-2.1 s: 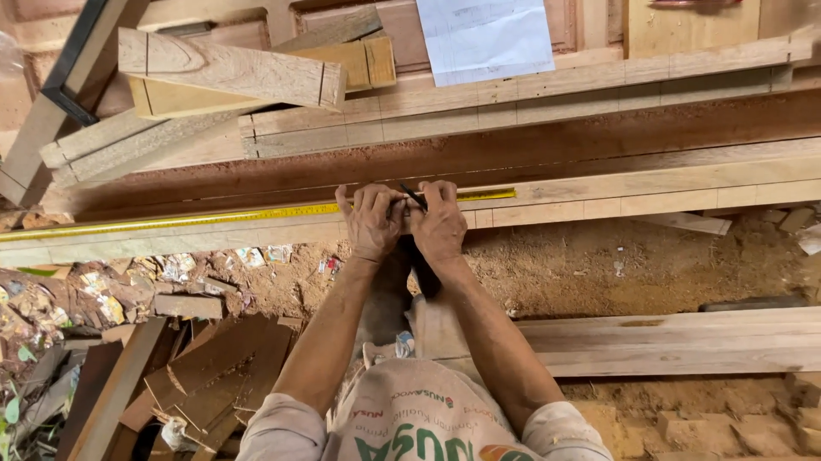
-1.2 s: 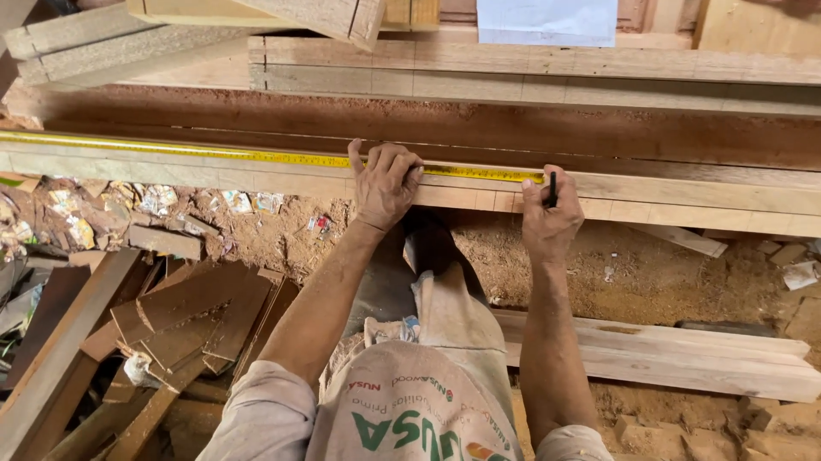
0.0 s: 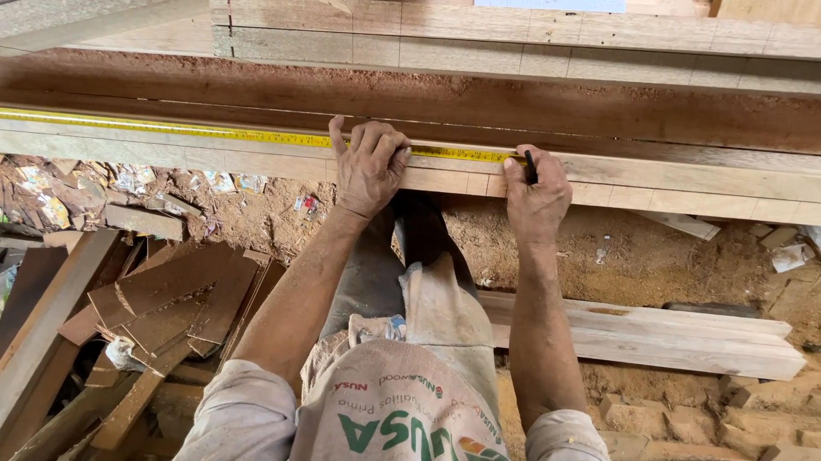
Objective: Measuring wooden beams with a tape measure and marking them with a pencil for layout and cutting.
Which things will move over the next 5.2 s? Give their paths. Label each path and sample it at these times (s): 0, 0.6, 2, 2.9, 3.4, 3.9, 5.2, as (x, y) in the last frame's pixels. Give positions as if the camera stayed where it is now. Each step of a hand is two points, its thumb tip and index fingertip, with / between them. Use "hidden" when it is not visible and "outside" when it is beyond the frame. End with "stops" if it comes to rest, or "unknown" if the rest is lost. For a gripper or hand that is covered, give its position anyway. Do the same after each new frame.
yellow tape measure blade: (269, 137) (288, 136) stops
black marking pencil: (530, 168) (532, 162) (528, 203) stops
left hand: (409, 146)/(404, 145) (462, 149)/(458, 138) (485, 150)/(479, 147) stops
right hand: (513, 162)/(521, 154) (512, 161)/(520, 150) (507, 178)/(514, 174) (507, 174)/(512, 173) (507, 177)/(511, 176) stops

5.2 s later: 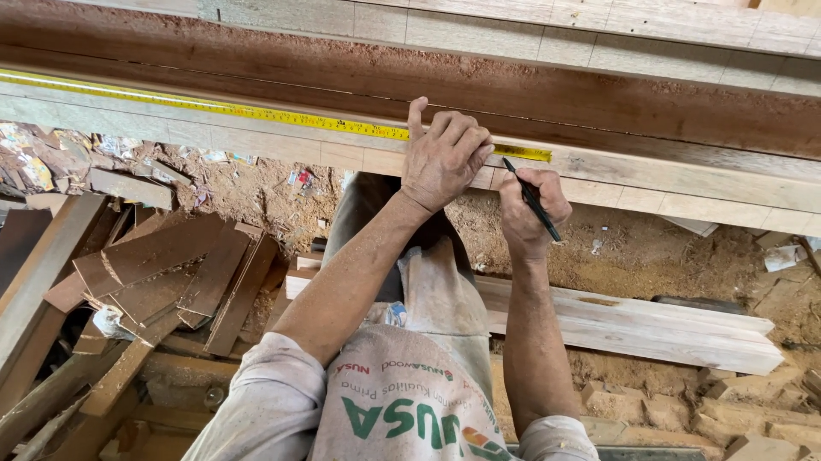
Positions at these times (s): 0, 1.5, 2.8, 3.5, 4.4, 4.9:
yellow tape measure blade: (282, 117) (266, 179) (556, 212) (692, 186) (661, 110) (642, 95)
black marking pencil: (531, 199) (514, 271) (718, 242) outside (793, 135) (790, 139)
left hand: (494, 145)/(485, 138) (485, 232)/(473, 221) (537, 223)/(527, 213) (488, 154)/(476, 151) (470, 183)/(452, 162) (475, 200)/(460, 173)
right hand: (513, 177)/(519, 178) (516, 248)/(531, 226) (712, 243)/(721, 237) outside (787, 141)/(786, 143) (786, 135)/(795, 129)

